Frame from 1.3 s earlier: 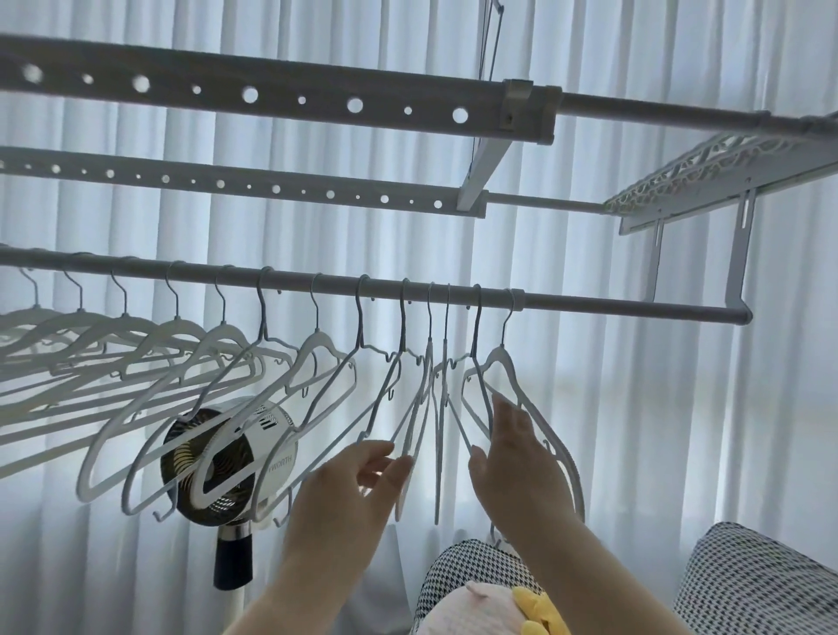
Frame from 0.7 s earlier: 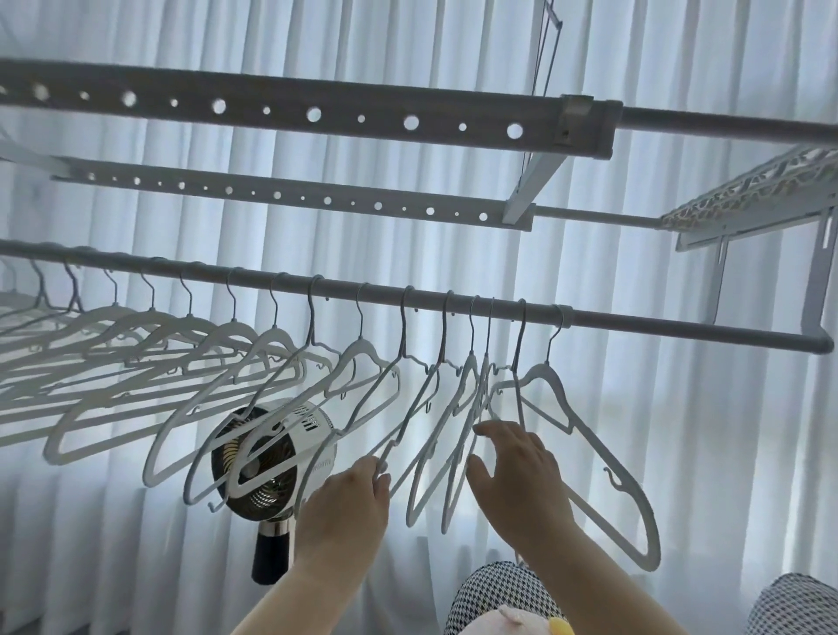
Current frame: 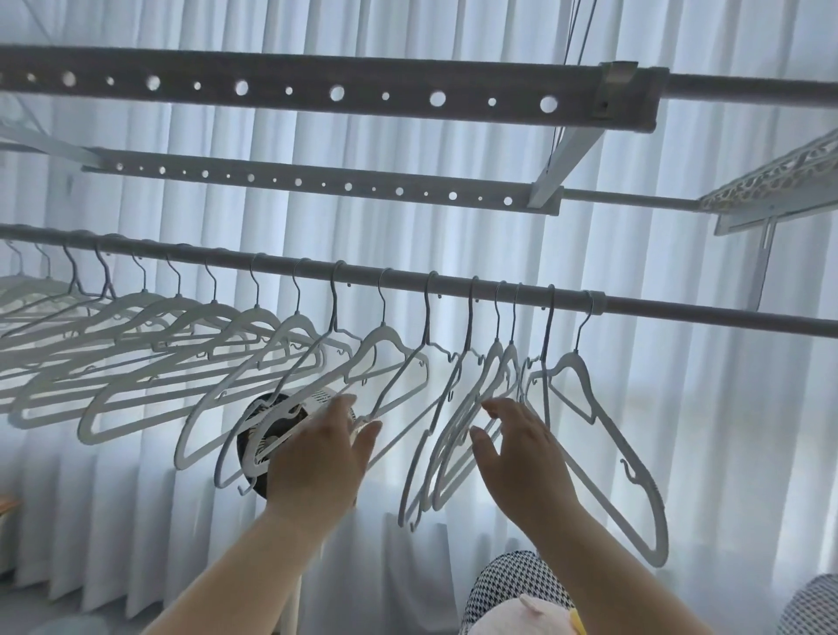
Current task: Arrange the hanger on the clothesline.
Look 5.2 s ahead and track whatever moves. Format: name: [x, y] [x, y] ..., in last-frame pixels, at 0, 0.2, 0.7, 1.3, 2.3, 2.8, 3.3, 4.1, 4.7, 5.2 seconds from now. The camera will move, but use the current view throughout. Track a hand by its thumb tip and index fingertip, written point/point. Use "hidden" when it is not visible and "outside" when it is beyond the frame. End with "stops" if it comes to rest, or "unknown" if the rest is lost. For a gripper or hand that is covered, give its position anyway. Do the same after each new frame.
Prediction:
dark gray wire hanger: [541, 412] [541, 412] [541, 412] [541, 412] [541, 412] [541, 412] [541, 412] [541, 412] [541, 412] [571, 451]
white plastic hanger: [482, 419] [482, 419] [482, 419] [494, 422] [477, 428] [451, 418] [460, 420] [478, 421] [495, 415] [475, 428]
white plastic hanger: [462, 419] [462, 419] [462, 419] [462, 419] [471, 428] [445, 418] [452, 420] [444, 423] stops
dark gray wire hanger: [437, 429] [437, 429] [437, 429] [437, 429] [436, 426] [420, 420] [407, 419] [412, 423] stops
dark gray wire hanger: [397, 412] [397, 412] [377, 402] stops
left hand: [369, 401]/[353, 376] [364, 414]/[363, 420] [334, 409]/[338, 421] [431, 446]/[418, 419] [400, 462]/[412, 469] [396, 448]/[410, 470] [383, 455]/[397, 471] [387, 432]/[385, 426] [400, 444]/[391, 429] [415, 442]/[401, 441]
right hand: [475, 414]/[477, 383] [469, 417]/[471, 390] [466, 420]/[470, 399] [472, 413]/[481, 413] [441, 434]/[464, 415] [411, 429]/[437, 409] [442, 420]/[448, 413] [473, 412]/[474, 401] [490, 420]/[492, 412] [587, 420]/[571, 394]

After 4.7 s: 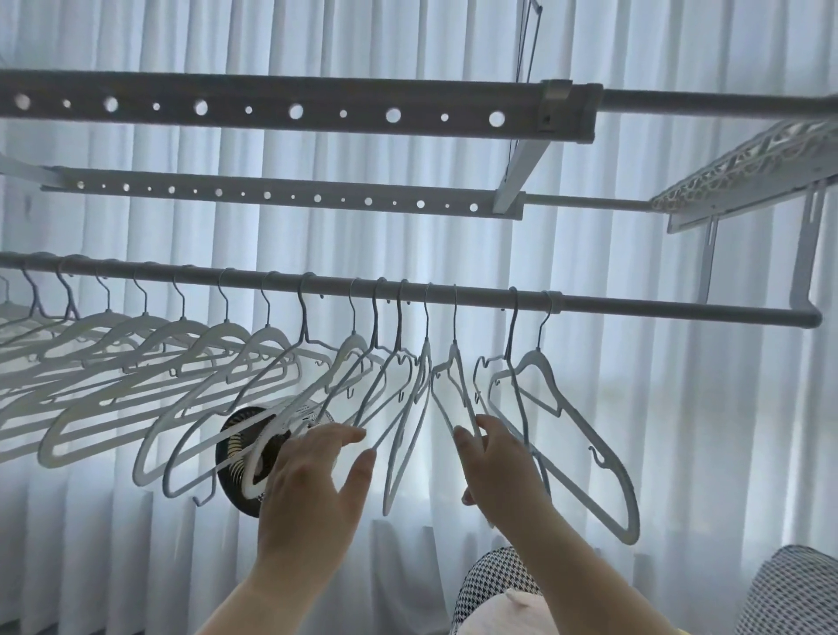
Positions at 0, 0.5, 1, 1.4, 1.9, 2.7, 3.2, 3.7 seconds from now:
white plastic hanger: [566, 436] [566, 436] [566, 436] [566, 436] [566, 436] [516, 429] [499, 428] [505, 427]
dark gray wire hanger: [512, 419] [526, 441] [507, 439] [483, 430] [481, 440] stops
white plastic hanger: [458, 412] [436, 425] stops
left hand: [373, 446]/[366, 433] [387, 443]/[376, 444] [358, 451]/[343, 420] [356, 450]/[342, 412] [358, 446]/[346, 413] [354, 457]/[346, 427] [353, 458]/[347, 430] [356, 451]/[347, 421]
right hand: [460, 418]/[464, 411] [548, 413]/[533, 389] [539, 443]/[528, 435] [513, 440]/[505, 437] [541, 414]/[549, 409] [567, 428]/[561, 439] [551, 436]/[545, 440] [544, 418]/[549, 412]

